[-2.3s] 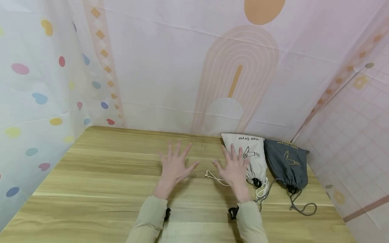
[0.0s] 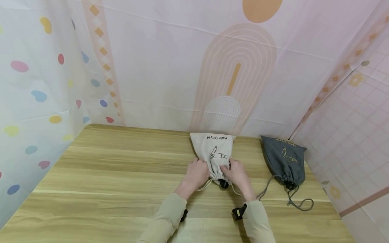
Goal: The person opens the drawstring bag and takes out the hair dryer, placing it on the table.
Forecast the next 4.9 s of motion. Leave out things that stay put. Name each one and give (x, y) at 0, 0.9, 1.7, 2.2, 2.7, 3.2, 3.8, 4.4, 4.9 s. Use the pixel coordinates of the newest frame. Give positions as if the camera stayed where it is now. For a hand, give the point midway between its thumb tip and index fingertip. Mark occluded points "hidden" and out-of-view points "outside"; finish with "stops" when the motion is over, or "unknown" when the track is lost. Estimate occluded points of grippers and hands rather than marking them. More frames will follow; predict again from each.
light gray drawstring bag: (215, 155) (204, 152) (193, 150) stops
left hand: (196, 169) (184, 166) (173, 166) (172, 164) (181, 172) (183, 170) (182, 170) (175, 172) (176, 171)
right hand: (214, 165) (203, 162) (192, 160) (190, 161) (192, 172) (194, 173) stops

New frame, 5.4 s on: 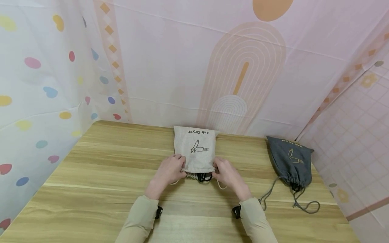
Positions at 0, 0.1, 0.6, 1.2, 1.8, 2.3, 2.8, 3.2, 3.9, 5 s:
left hand: (175, 170) (174, 170) (170, 170) (166, 168) (164, 167) (167, 169) (187, 180) (189, 173) (192, 168) (179, 176)
right hand: (205, 171) (205, 171) (207, 171) (209, 172) (209, 172) (209, 171) (207, 170) (205, 170) (205, 167) (209, 156)

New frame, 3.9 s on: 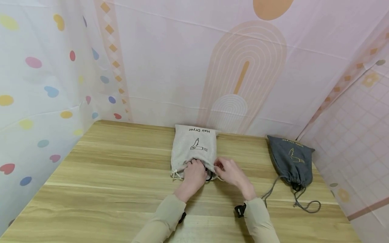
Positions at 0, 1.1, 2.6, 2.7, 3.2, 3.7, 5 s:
light gray drawstring bag: (195, 148) (196, 155) (200, 158) stops
pink hair dryer with black cord: hidden (189, 172) (185, 173) (185, 173) (183, 171) (177, 169) (178, 168)
left hand: (193, 168) (180, 175) (176, 172) (176, 172) (174, 172) (167, 171) (167, 170)
right hand: (205, 166) (209, 156) (220, 158) (221, 158) (225, 161) (228, 160) (216, 162)

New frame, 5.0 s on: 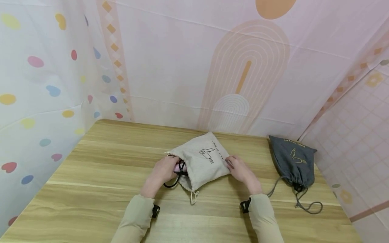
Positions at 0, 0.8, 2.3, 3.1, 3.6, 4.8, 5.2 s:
left hand: (168, 170) (167, 169) (162, 164) (158, 163) (155, 163) (156, 167) (155, 166)
right hand: (217, 162) (228, 165) (214, 164) (215, 167) (215, 167) (222, 175) (225, 172)

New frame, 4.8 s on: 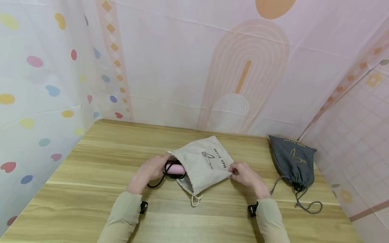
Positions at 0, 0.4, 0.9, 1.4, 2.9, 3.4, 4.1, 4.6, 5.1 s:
pink hair dryer with black cord: (178, 169) (178, 170) (179, 173) (179, 173) (182, 174) (182, 173) stops
left hand: (156, 167) (155, 166) (153, 165) (155, 164) (163, 169) stops
right hand: (221, 175) (225, 172) (227, 170) (227, 169) (226, 170) (228, 171) (217, 161) (212, 164) (213, 164)

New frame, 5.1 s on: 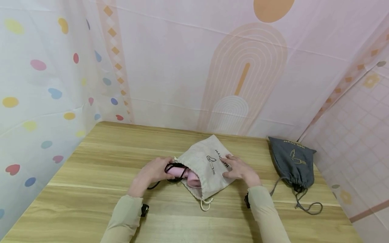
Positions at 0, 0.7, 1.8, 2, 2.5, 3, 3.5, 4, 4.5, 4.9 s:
light gray drawstring bag: (208, 165) (210, 165) (211, 166) (211, 165) (214, 164) (219, 162) (224, 159) (229, 158) (226, 159) (215, 161)
pink hair dryer with black cord: (185, 175) (185, 175) (186, 176) (186, 176) (186, 178) (185, 178) (187, 179) (184, 173) (174, 150) (158, 140)
left hand: (165, 170) (162, 171) (165, 171) (165, 171) (164, 175) (163, 176) (162, 177) (159, 172) (152, 159) (143, 153)
right hand: (213, 165) (214, 165) (212, 172) (212, 170) (216, 167) (221, 164) (214, 163) (220, 161) (217, 163) (208, 165)

